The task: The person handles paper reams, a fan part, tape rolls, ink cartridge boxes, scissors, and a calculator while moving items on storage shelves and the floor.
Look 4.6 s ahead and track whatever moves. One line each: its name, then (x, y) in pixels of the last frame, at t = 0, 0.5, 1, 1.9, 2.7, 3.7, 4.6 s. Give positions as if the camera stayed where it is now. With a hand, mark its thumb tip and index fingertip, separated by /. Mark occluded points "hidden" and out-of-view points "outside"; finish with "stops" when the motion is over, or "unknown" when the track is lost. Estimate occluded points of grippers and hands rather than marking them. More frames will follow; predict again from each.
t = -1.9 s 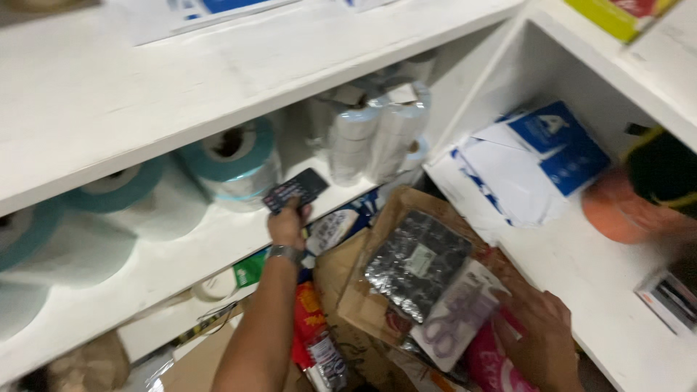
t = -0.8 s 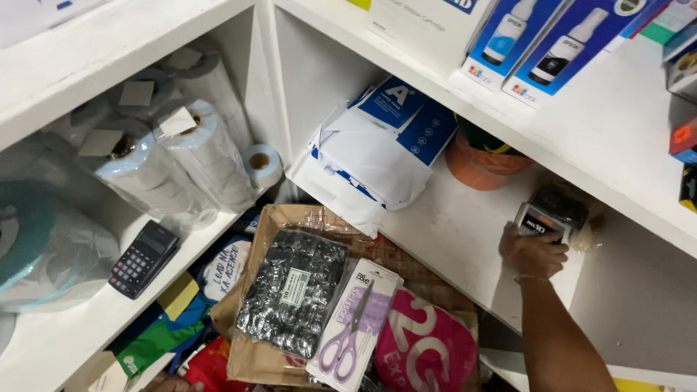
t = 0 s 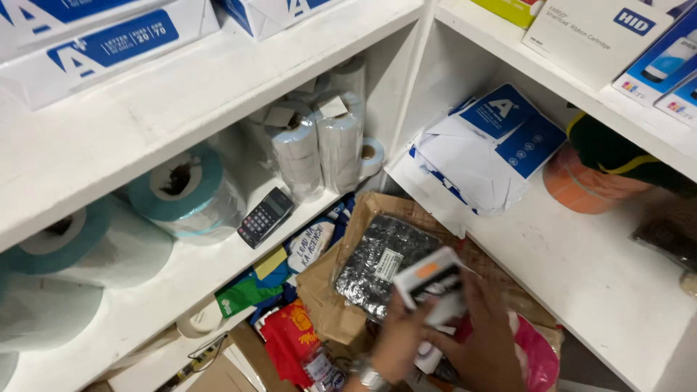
box of No. 10 staples: (433, 285) (327, 284) (207, 266) (192, 267) stops
green cloth with yellow trim: (623, 152) (623, 152) (623, 152) (623, 152) (589, 138) (499, 292) (487, 292)
left hand: (435, 311)/(426, 287) (327, 303)/(324, 294) (212, 286)/(196, 289) (334, 278)/(321, 272) (426, 286)/(429, 257) (430, 276)/(433, 260) (460, 310)/(452, 273)
right hand: (431, 329)/(467, 272) (396, 308)/(395, 291) (491, 298)/(460, 306) (486, 349)/(487, 334) (583, 131)/(631, 92) (501, 358)/(501, 309) (584, 183)/(602, 155)

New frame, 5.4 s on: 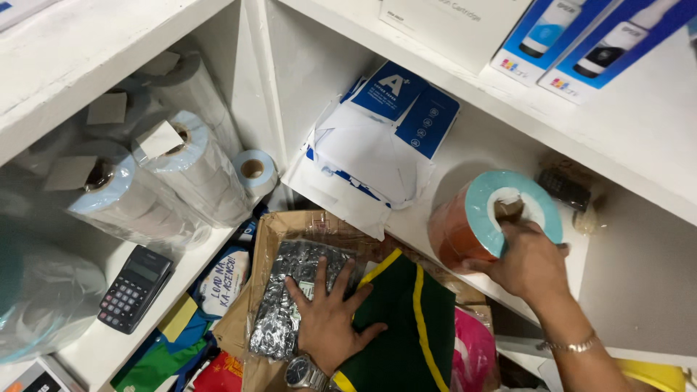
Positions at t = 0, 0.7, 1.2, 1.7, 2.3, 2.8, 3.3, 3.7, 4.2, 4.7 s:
orange label roll with teal top: (495, 223) (469, 279) (299, 306) (321, 305) (307, 296) (311, 293) (309, 303) (304, 307) (311, 304) (314, 305)
black calculator in plastic wrap: (564, 187) (564, 187) (564, 187) (564, 187) (556, 185) (529, 191) (436, 271) (390, 317) (398, 317) (398, 317)
small bundle of cream candles: (587, 220) (587, 220) (587, 220) (587, 220) (587, 220) (587, 220) (587, 220) (587, 220) (598, 201) (567, 224)
left hand: (387, 334)/(372, 291) (353, 305)/(340, 263) (283, 347)/(240, 289) (345, 298)/(316, 252) (368, 285)/(334, 236) (371, 281)/(336, 232) (372, 282)/(335, 235) (370, 289)/(336, 239) (374, 282)/(339, 234) (375, 285)/(342, 238)
right hand: (464, 269)/(499, 244) (496, 332)/(507, 298) outside/(310, 343) (455, 277)/(488, 226) (545, 208)/(563, 192) (529, 208)/(539, 216) (442, 293)/(432, 252) (417, 335)/(418, 298) (555, 224)/(593, 216) (550, 241)/(579, 239)

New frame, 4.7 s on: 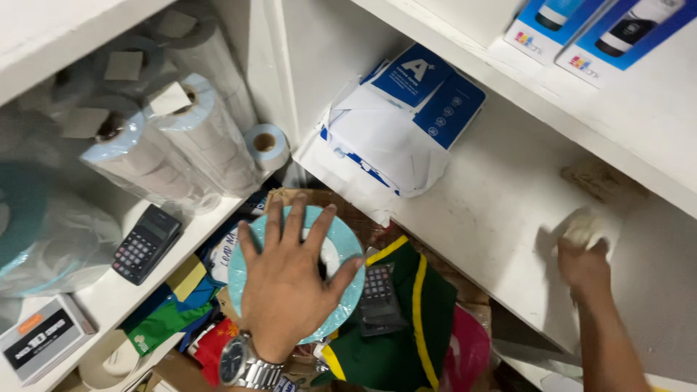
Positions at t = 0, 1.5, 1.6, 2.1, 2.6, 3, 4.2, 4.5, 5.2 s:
small bundle of cream candles: (583, 229) hidden hidden (355, 222) (355, 222) (355, 222) hidden hidden hidden
handwritten cardboard label: (599, 181) (388, 295) (381, 294) (388, 290) stops
torn-open A+ copier paper ream: (401, 120) (401, 120) (401, 120) (394, 118) (392, 117) (391, 117) (325, 215) (303, 247) (308, 246)
flat blue A+ paper pack: (346, 185) (346, 185) (346, 185) (346, 185) (346, 185) (346, 185) (346, 185) (346, 185) (393, 120)
right hand: (563, 246)/(597, 248) (419, 280)/(439, 267) (396, 291)/(421, 262) (426, 153)/(431, 164) (422, 131)/(427, 141) (404, 124)/(408, 133) unknown

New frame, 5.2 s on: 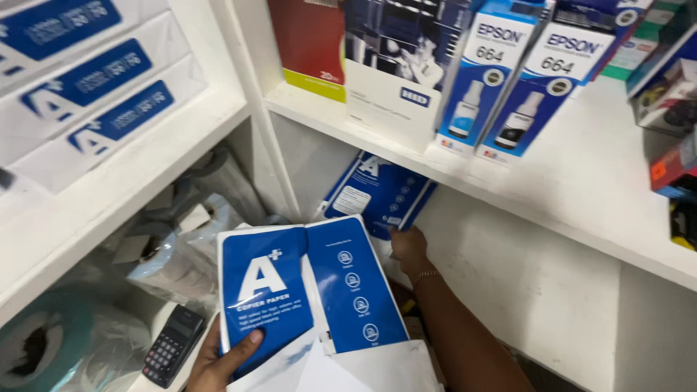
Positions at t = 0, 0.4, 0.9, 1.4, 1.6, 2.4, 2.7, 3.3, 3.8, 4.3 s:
torn-open A+ copier paper ream: (316, 327) (307, 325) (300, 322) (309, 327) (317, 330) (369, 319) (500, 326) (539, 322) (551, 301) (564, 263)
flat blue A+ paper pack: (378, 196) (499, 251) (557, 297) (553, 297) (571, 301) (571, 301) (571, 301) hidden hidden hidden
left hand: (260, 333)/(248, 310) (254, 343)/(242, 321) (251, 333)/(229, 307) (254, 340)/(242, 315) (258, 338)/(248, 316) (334, 300)/(320, 270) (490, 266)/(479, 249) (570, 296)/(546, 276) (595, 308)/(552, 262) (276, 368)/(250, 331)
right hand: (392, 233)/(397, 235) (545, 283)/(547, 275) (555, 329)/(548, 285) (478, 293)/(501, 275) (428, 307)/(430, 287) outside/(452, 378) outside (556, 389)/(584, 356) outside/(578, 362) (480, 381)/(493, 352)

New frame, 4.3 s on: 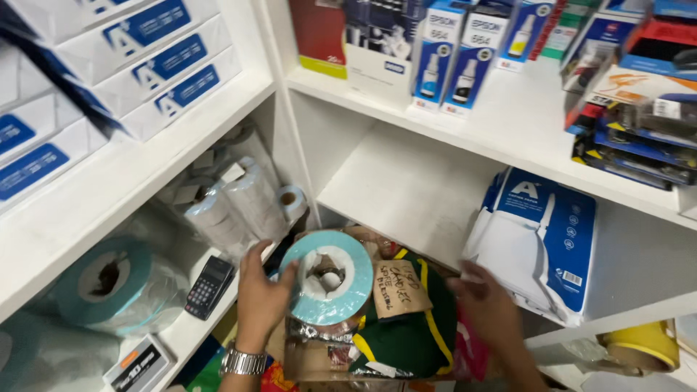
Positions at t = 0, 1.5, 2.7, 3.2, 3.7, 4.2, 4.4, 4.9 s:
orange label roll with teal top: (326, 281) (324, 273) (374, 172) (358, 132) (373, 131) (380, 129) stops
left hand: (299, 267)/(279, 246) (293, 316)/(323, 333) (362, 228)/(347, 211) (361, 235)/(343, 212) (374, 234)/(346, 213) (365, 230)/(353, 212) (348, 238)/(332, 215) (312, 304)/(287, 298)
right hand: (453, 288)/(465, 273) (302, 327)/(315, 284) (348, 195)/(369, 163) (346, 145)/(365, 127) (361, 127)/(384, 106) (357, 187)/(364, 160) (396, 279)/(399, 254) (386, 328)/(400, 295)

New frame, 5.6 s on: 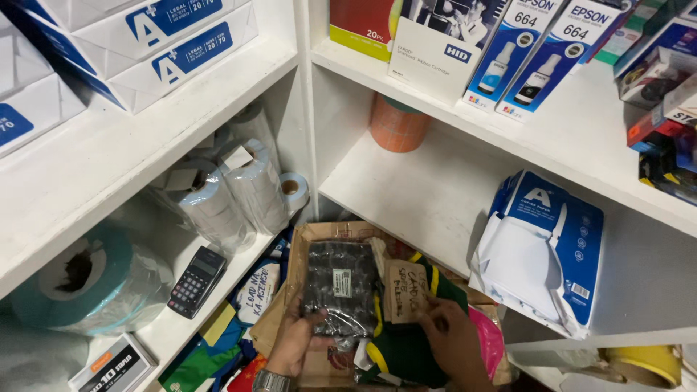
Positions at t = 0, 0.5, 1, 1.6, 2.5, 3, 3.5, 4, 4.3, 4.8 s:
plastic-wrapped pack of black rollers: (341, 286) (331, 282) (370, 177) (368, 164) stops
plastic-wrapped pack of black rollers: hidden hidden (362, 292) (362, 292) (336, 287) (345, 272) (336, 230) (370, 148) stops
left hand: (326, 316)/(313, 294) (325, 270)/(314, 243) (350, 187)/(335, 187) (355, 198)/(358, 198) (325, 314)/(304, 304) (347, 294)/(314, 286) (326, 252)/(290, 239) (355, 163)/(325, 168) (352, 181)/(331, 177) (394, 281)/(386, 275)
right hand: (416, 321)/(426, 328) (406, 321)/(417, 286) (409, 326)/(421, 292) (410, 328)/(422, 293) (414, 330)/(423, 298) (415, 329)/(425, 297) (416, 329)/(425, 298) (415, 328)/(424, 300) (414, 328)/(424, 299) (415, 317)/(432, 295)

